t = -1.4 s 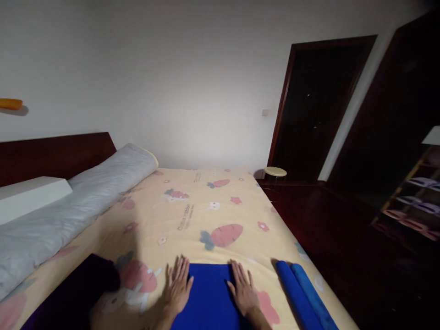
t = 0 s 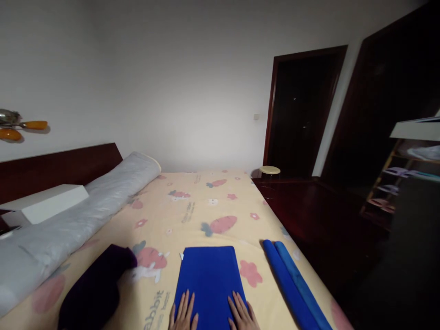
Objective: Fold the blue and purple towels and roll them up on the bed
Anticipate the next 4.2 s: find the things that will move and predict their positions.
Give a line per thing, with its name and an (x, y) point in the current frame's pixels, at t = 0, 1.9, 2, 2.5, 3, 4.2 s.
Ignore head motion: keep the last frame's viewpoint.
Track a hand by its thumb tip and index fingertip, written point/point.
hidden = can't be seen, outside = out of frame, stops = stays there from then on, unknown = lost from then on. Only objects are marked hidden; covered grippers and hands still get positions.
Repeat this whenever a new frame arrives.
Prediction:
blue towel with white tag: (210, 286) (210, 300) (211, 300) (210, 295) stops
right hand: (231, 319)/(229, 299) outside outside outside outside/(246, 329) outside

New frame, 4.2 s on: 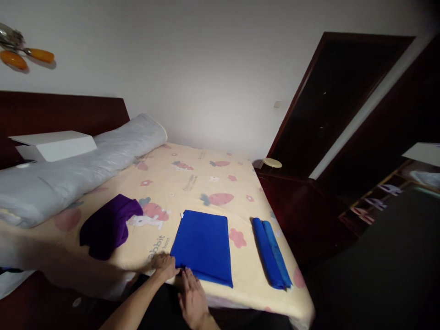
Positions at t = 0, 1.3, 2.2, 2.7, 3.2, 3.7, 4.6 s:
left hand: (183, 269)/(173, 265) (175, 293)/(183, 263) (174, 277)/(183, 268) (178, 274)/(190, 260) (170, 269)/(180, 256) (176, 272)/(190, 260) (176, 274)/(186, 259)
right hand: (183, 295)/(183, 271) (222, 291)/(219, 274) (227, 288)/(218, 272) (218, 283)/(211, 266) (219, 282)/(218, 270) (194, 288)/(190, 268) (212, 279)/(214, 262)

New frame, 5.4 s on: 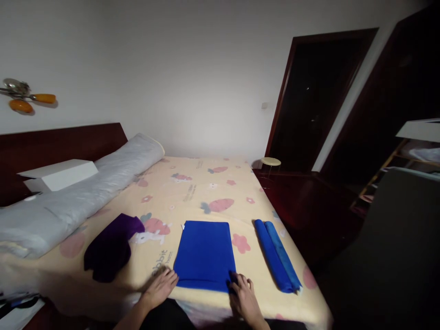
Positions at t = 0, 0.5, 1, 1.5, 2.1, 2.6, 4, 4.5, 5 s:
right hand: (235, 294)/(228, 287) (234, 287)/(231, 285) (236, 280)/(232, 271) (220, 276)/(219, 273) (211, 281)/(207, 273) (219, 274)/(218, 275) (205, 280)/(201, 270) (211, 280)/(208, 264) (221, 265)/(224, 255)

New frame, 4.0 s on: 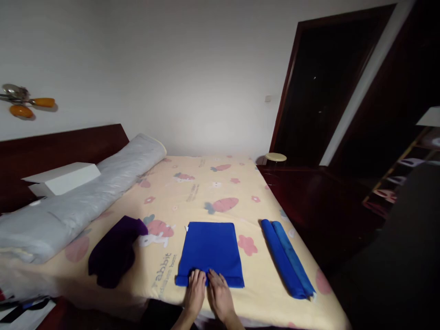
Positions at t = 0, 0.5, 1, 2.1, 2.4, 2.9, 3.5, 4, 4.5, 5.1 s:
left hand: (201, 280)/(204, 272) (199, 281)/(207, 265) (199, 276)/(196, 257) (190, 266)/(194, 252) (183, 278)/(191, 273) (177, 281)/(183, 279) (178, 284)/(183, 279) (186, 291)/(199, 281) (200, 282)/(209, 268) (203, 273)/(208, 259)
right hand: (211, 285)/(206, 274) (216, 285)/(213, 268) (227, 268)/(229, 257) (222, 285)/(216, 272) (232, 286)/(226, 280) (237, 284)/(231, 279) (241, 285)/(237, 287) (239, 288)/(230, 280) (215, 285)/(210, 272) (215, 271)/(212, 260)

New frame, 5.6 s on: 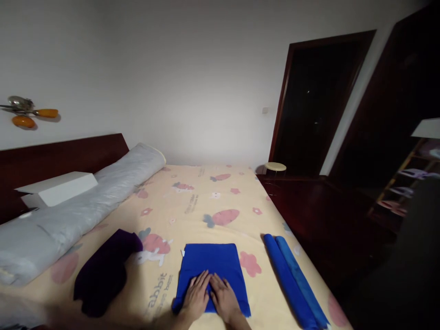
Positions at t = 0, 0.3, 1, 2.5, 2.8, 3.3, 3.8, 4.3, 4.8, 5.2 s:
blue towel with white tag: (211, 272) (211, 278) (211, 277) (210, 284) (209, 281) stops
left hand: (200, 291)/(209, 274) (195, 287)/(200, 269) (197, 281)/(192, 268) (181, 313)/(189, 306) (192, 307)/(200, 293) (183, 307)/(195, 291) (202, 298)/(207, 292) (197, 299)/(205, 292) (195, 297)/(202, 283) (194, 286)/(195, 273)
right hand: (214, 292)/(209, 276) (227, 281)/(225, 269) (234, 288)/(229, 279) (242, 312)/(240, 313) (239, 309)/(232, 292) (233, 307)/(226, 290) (217, 305)/(212, 296) (216, 300)/(210, 290) (221, 289)/(219, 278) (229, 282)/(229, 271)

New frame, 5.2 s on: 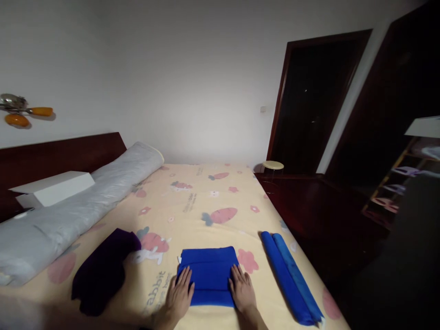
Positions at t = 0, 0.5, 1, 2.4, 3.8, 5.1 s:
left hand: (193, 284)/(194, 271) (189, 281)/(192, 269) (195, 280)/(200, 266) (184, 273)/(187, 262) (174, 309)/(192, 295) (198, 311)/(207, 290)
right hand: (228, 279)/(227, 268) (224, 279)/(221, 267) (214, 281)/(211, 268) (225, 268)/(226, 258) unknown

